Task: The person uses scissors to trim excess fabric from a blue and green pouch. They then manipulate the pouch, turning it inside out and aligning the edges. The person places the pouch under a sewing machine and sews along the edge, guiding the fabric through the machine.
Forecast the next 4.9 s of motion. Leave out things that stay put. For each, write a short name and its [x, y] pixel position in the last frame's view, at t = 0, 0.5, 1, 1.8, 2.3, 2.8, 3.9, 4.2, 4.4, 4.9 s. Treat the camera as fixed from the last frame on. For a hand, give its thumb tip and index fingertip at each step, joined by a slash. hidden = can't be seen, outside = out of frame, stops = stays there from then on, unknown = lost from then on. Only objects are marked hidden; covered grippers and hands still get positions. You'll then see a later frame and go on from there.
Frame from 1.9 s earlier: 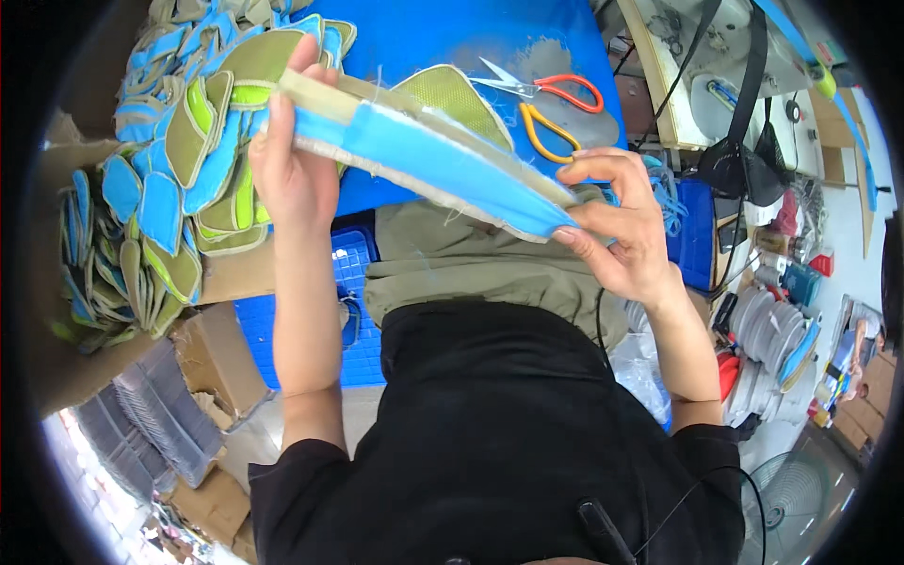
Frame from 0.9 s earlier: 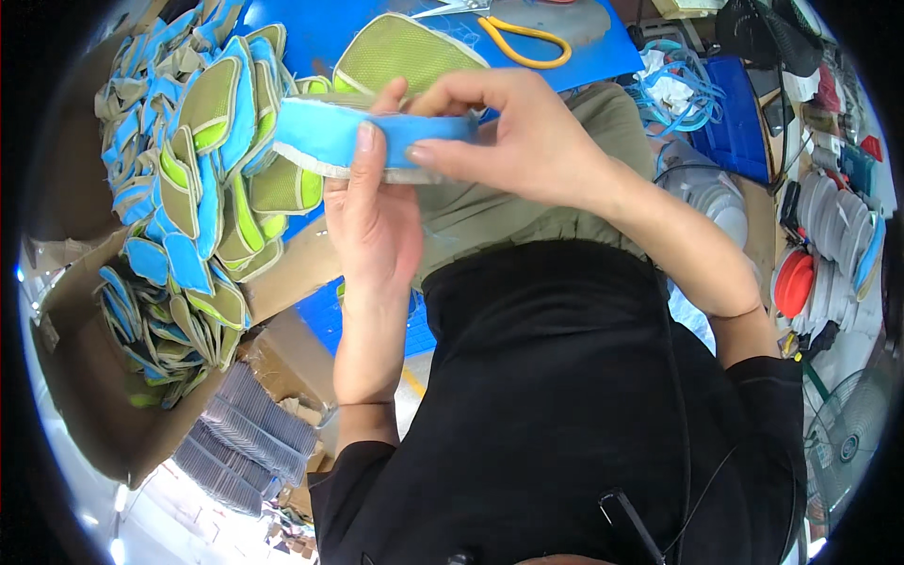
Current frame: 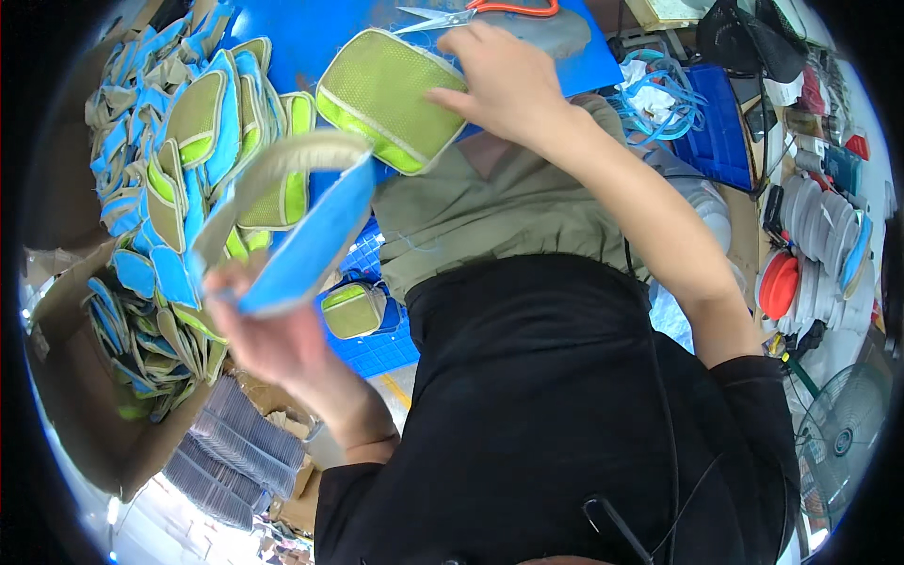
blue and khaki zippered fabric loop: [290, 226] [335, 225] [333, 232] [325, 266] [314, 274] [311, 267] [339, 240] [342, 235] [349, 238] [357, 231]
green mesh pouch panel with blue lining: [391, 99] [348, 133] [334, 137] [300, 188] [339, 186] [347, 182] [300, 121] [325, 123] [325, 130] [334, 138]
left hand: [211, 306]/[213, 274] [306, 203]/[316, 173] [273, 205]/[277, 168] [244, 247]/[253, 199] [271, 250]/[269, 207] [287, 254]/[279, 202] [284, 243]/[303, 188] [284, 228]/[303, 181] [284, 231]/[300, 182] [306, 231]/[323, 191]
right hand: [441, 83]/[450, 49] [409, 128]/[429, 109] [459, 47]/[447, 40] outside outside outside [363, 200]/[328, 190] [371, 224]/[364, 208] [381, 223]/[386, 205] [382, 233]/[385, 209]

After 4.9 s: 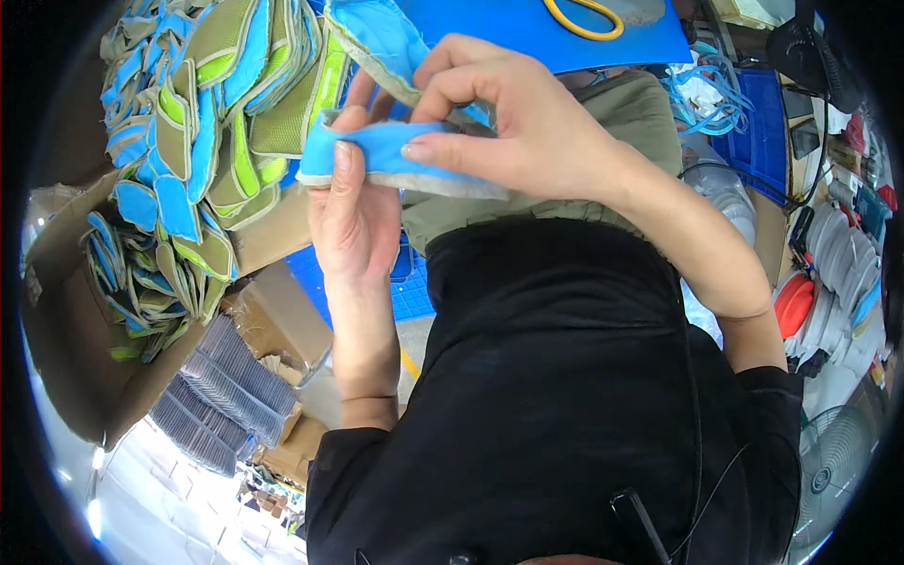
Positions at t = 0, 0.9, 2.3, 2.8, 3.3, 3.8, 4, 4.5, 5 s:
blue and khaki zippered fabric loop: [395, 155] [397, 143] [420, 132] [432, 172] [523, 354] [372, 268] [334, 51] outside hidden
green mesh pouch panel with blue lining: [384, 49] [404, 78] [439, 83] [448, 122] [501, 267] [332, 84] outside hidden outside
left hand: [333, 149]/[360, 106] [354, 118]/[335, 113] [361, 127]/[321, 150] [361, 157]/[313, 199] [391, 318]/[334, 395] [223, 236]/[166, 316] [180, 79]/[113, 140] unknown
right hand: [425, 162]/[432, 135] [460, 150]/[473, 115] [504, 113]/[553, 103] [523, 156]/[583, 137] [604, 345]/[706, 326] [591, 226]/[756, 181] outside/[723, 1] unknown

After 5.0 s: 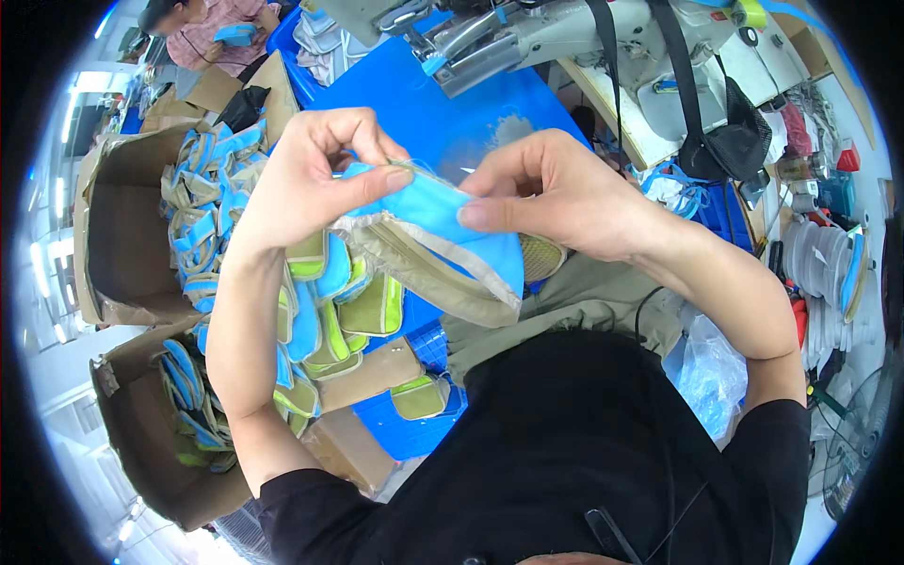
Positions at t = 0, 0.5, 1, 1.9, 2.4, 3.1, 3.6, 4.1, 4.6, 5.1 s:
blue and khaki zippered fabric loop: [435, 237] [418, 169] [420, 152] [413, 129] [411, 125] [435, 126] [419, 111] [460, 162] [441, 154] [461, 153]
green mesh pouch panel with blue lining: [537, 256] [514, 191] [511, 173] [474, 166] [475, 152] [487, 147] [463, 113] [472, 125] [479, 136] [492, 117]
left hand: [405, 183]/[376, 176] [405, 105]/[383, 98] [398, 80]/[399, 57] [358, 3]/outside outside [436, 78]/[433, 75] [437, 146]/[429, 140] [387, 122]/[434, 113] [345, 62]/[365, 54] [449, 127]/[448, 97]
right hand: [466, 220]/[459, 207] [448, 137]/[447, 145] [449, 107]/[445, 119] [437, 76]/[430, 87] [437, 71]/[431, 85] [455, 85]/[444, 90] [484, 121]/[482, 113] [504, 214]/[497, 222] [508, 221]/[510, 238] [487, 232]/[506, 248]

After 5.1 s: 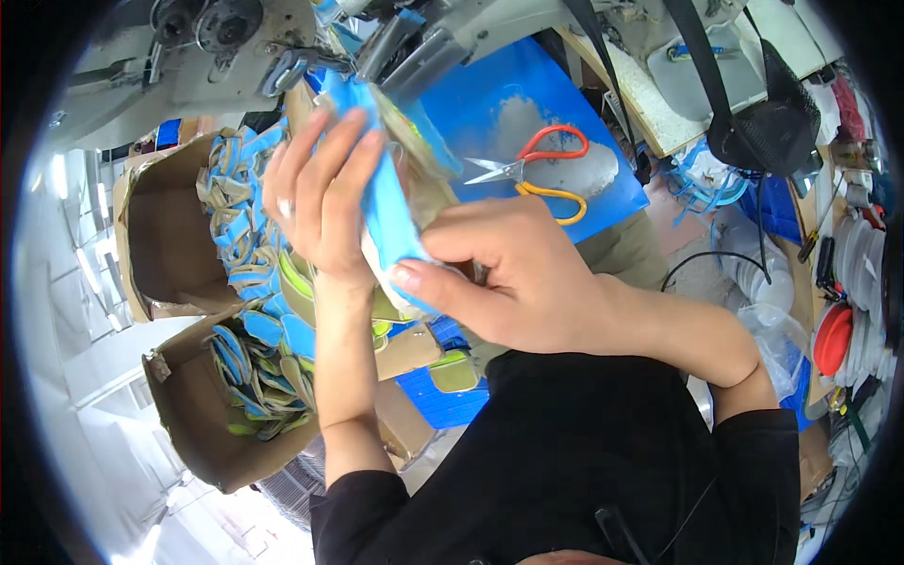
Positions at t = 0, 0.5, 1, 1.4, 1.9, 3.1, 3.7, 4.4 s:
blue and khaki zippered fabric loop: [388, 191] [355, 174] [385, 154] [382, 149] [387, 158] [374, 146] [349, 160] [395, 155]
green mesh pouch panel with blue lining: [421, 141] [395, 131] [421, 137] hidden hidden hidden [383, 113] hidden
left hand: [389, 153]/[369, 130] [320, 142]/[281, 134] [397, 151]/[382, 138] [402, 151]/[388, 132] [379, 127]/[372, 110] [381, 126]/[370, 106] [339, 128]/[311, 110] [382, 132]/[382, 114]
right hand: [411, 279]/[446, 285] [396, 132]/[420, 109] [411, 160]/[412, 138] [414, 161]/[416, 142] [407, 166]/[414, 168] [384, 128]/[390, 106] [379, 138]/[393, 114] [400, 130]/[402, 105]

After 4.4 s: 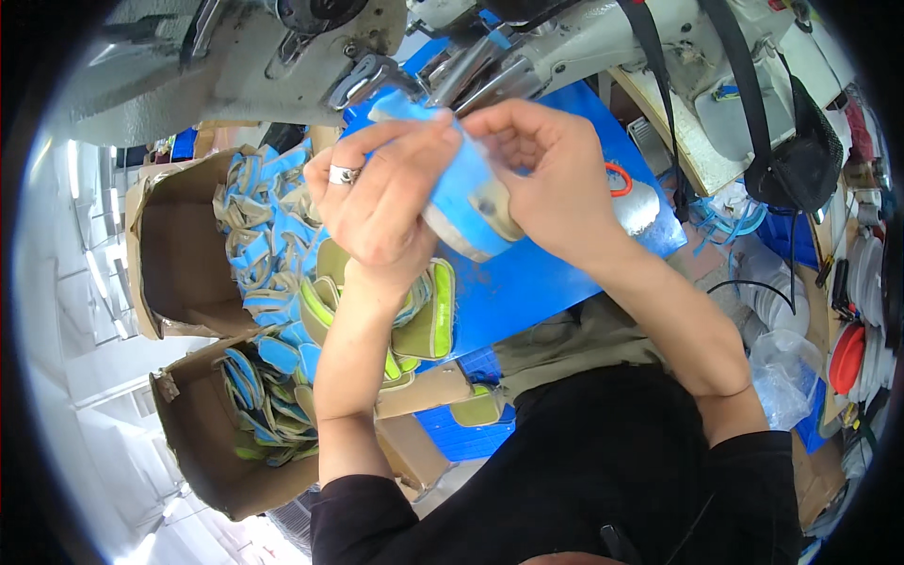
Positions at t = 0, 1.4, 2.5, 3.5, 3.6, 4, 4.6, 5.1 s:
blue and khaki zippered fabric loop: [459, 191] [471, 192] [448, 238] [392, 211] [393, 211] [441, 216] [409, 211] [457, 198]
green mesh pouch panel with blue lining: hidden hidden [486, 146] [476, 178] [473, 172] [458, 140] [443, 139] [455, 135]
left hand: [447, 164]/[452, 145] [441, 169]/[451, 130] [439, 180]/[411, 155] [354, 189]/[356, 151] [376, 192]/[377, 147] [449, 187]/[431, 155] [404, 158]/[372, 137] [447, 176]/[441, 151]
right hand: [463, 163]/[464, 136] [487, 179]/[471, 161] [470, 187]/[483, 126] [452, 181]/[442, 161] [457, 178]/[448, 154] [454, 163]/[446, 144] [443, 168]/[443, 135] [453, 156]/[457, 136]

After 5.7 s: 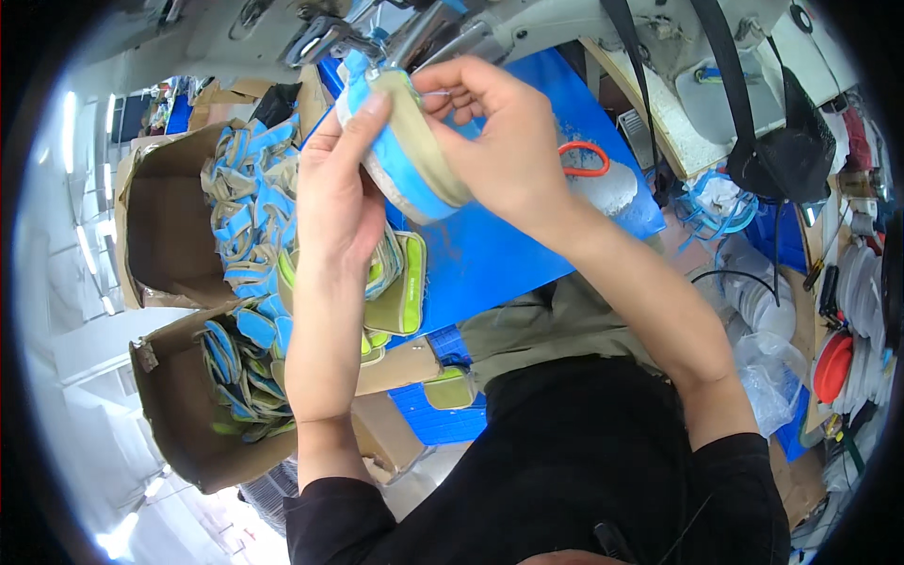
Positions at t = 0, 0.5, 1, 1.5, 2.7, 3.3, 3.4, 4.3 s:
green mesh pouch panel with blue lining: [431, 96] [432, 106] [461, 118] [472, 128] [494, 177] [489, 167] [462, 148] [467, 144]
left hand: [371, 98]/[399, 88] [384, 109]/[384, 88] [408, 97]/[389, 80] [405, 84]/[389, 67] [424, 82]/[382, 55] [410, 76]/[385, 62] [410, 119]/[411, 100] [417, 96]/[409, 90]
right hand: [412, 117]/[419, 90] [417, 127]/[413, 98] [427, 132]/[425, 99] [437, 128]/[427, 95] [437, 115]/[430, 91] [446, 129]/[441, 104] [452, 151]/[446, 119] [464, 173]/[453, 142]

